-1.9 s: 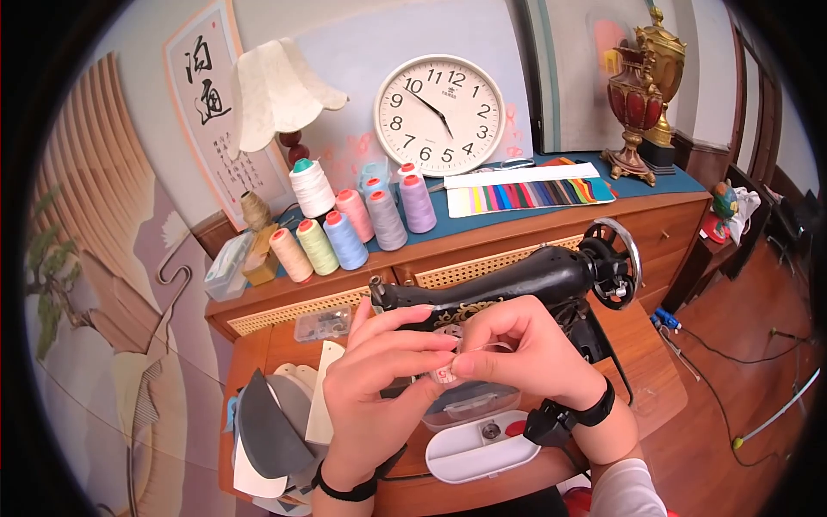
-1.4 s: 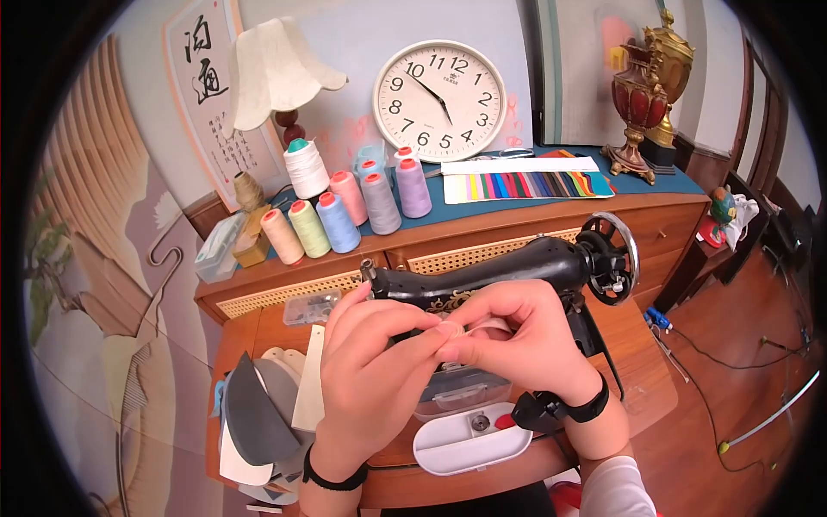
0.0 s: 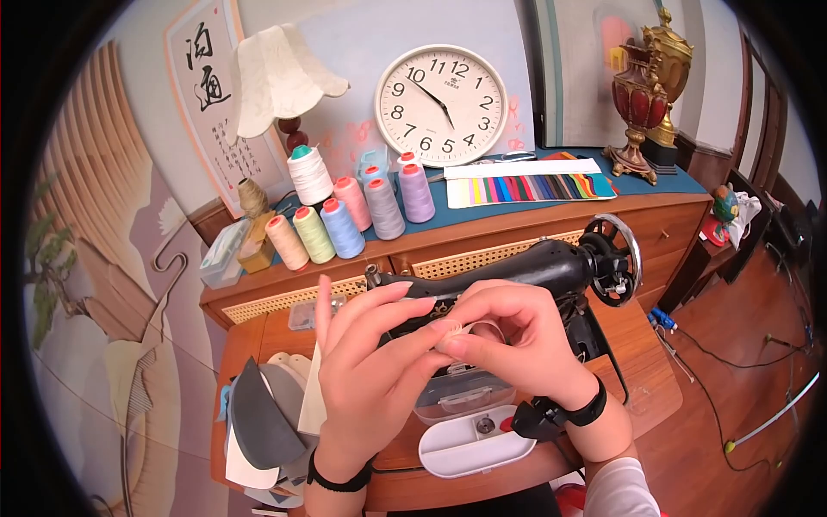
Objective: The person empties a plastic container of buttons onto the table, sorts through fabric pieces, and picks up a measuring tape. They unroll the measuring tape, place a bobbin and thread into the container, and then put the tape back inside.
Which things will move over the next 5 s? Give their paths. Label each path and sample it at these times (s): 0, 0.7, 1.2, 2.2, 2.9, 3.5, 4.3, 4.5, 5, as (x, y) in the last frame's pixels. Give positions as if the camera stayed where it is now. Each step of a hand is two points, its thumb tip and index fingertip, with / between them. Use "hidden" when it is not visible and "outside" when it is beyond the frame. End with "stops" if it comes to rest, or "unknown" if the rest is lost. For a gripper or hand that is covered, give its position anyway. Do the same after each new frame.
white measuring tape: (455, 335) (453, 378) (447, 353) (450, 336) (438, 351) (434, 366) (459, 336) (457, 336) (435, 339)
left hand: (446, 357)/(444, 332) (457, 377)/(455, 360) (442, 353)/(448, 342) (443, 350)/(447, 329) (452, 358)/(452, 336) (449, 375)/(452, 349) (446, 349)/(456, 324) (443, 344)/(454, 324) (439, 338)/(444, 325)
right hand: (447, 349)/(443, 337) (457, 374)/(443, 367) (436, 363)/(448, 353) (441, 345)/(437, 338) (448, 349)/(433, 347) (449, 359)/(436, 361) (441, 343)/(440, 333) (441, 345)/(440, 338) (443, 335)/(435, 335)

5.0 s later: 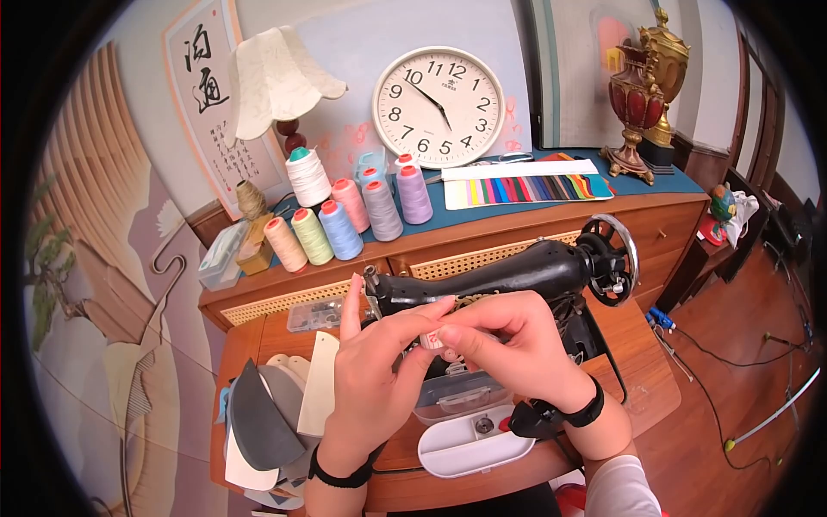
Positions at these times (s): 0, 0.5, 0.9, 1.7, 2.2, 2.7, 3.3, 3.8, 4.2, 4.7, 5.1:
white measuring tape: (433, 340) (438, 350) (439, 344) (437, 362) (439, 361) (431, 342) (430, 372) (432, 372) (433, 351) (438, 353) (438, 360)
left hand: (437, 339)/(442, 327) (441, 346)/(436, 343) (449, 348)/(445, 333) (448, 362)/(440, 352) (452, 361)/(444, 350) (435, 339)/(438, 335) (442, 367)/(444, 355) (450, 380)/(445, 358) (448, 360)/(444, 338) (436, 348)/(441, 336) (453, 360)/(446, 348)
right hand: (441, 337)/(433, 336) (448, 339)/(435, 345) (446, 336)/(434, 339) (450, 354)/(439, 353) (449, 355)/(439, 356) (431, 346)/(437, 339) (440, 365)/(438, 366) (442, 370)/(426, 364) (435, 353)/(431, 339) (443, 352)/(437, 343) (447, 350)/(437, 347)

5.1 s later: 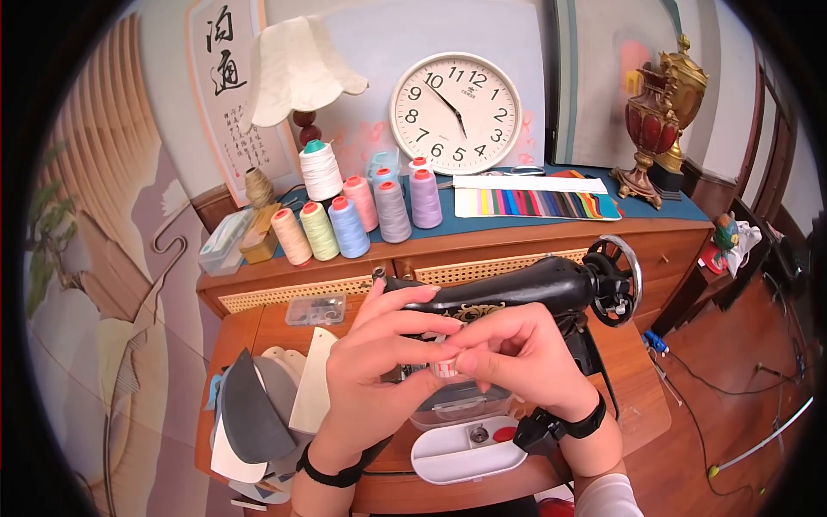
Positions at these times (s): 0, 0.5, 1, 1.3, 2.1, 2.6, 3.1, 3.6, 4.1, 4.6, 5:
white measuring tape: (446, 368) (444, 360) (452, 372) (455, 348) (441, 372) (451, 362) (463, 363) (466, 386) (445, 353) (455, 364) (457, 366)
left hand: (460, 369)/(455, 357) (450, 359)/(438, 349) (463, 380)/(458, 358) (450, 363)/(458, 344) (453, 382)/(454, 361) (458, 364)/(462, 348) (463, 369)/(463, 359) (472, 403)/(467, 381) (439, 351)/(445, 346) (451, 370)/(449, 367) (464, 381)/(456, 368)
right hand: (457, 360)/(446, 356) (460, 352)/(461, 352) (462, 377)/(437, 362) (444, 359)/(438, 341) (455, 367)/(441, 360) (457, 361)/(449, 345) (473, 362)/(464, 349) (478, 384)/(461, 374) (449, 354)/(443, 337) (467, 363)/(451, 349) (469, 363)/(451, 350)

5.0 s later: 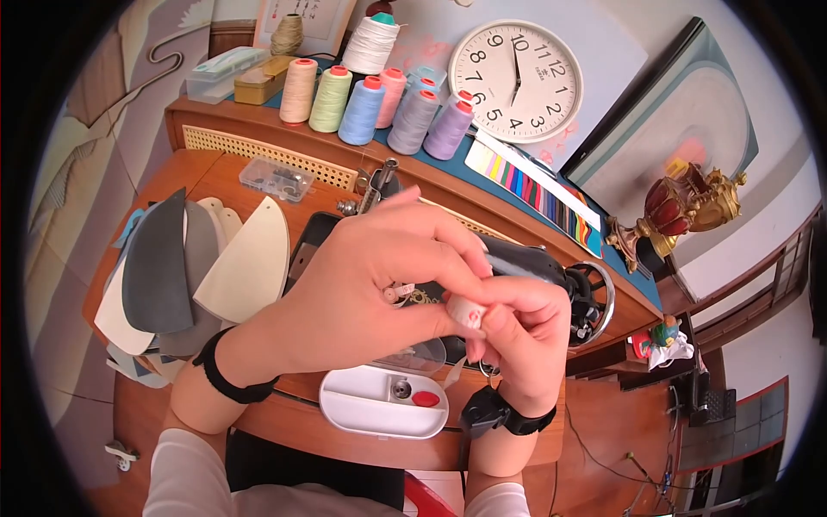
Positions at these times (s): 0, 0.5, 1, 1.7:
white measuring tape: (467, 313) (478, 281) (459, 274) (478, 324)
left hand: (464, 334)/(471, 315) (449, 285)/(463, 276) (434, 271)/(449, 268) (461, 332)/(468, 320)
right hand: (482, 316)/(465, 291) (465, 291)/(466, 265) (462, 281)/(474, 280) (488, 330)/(472, 312)

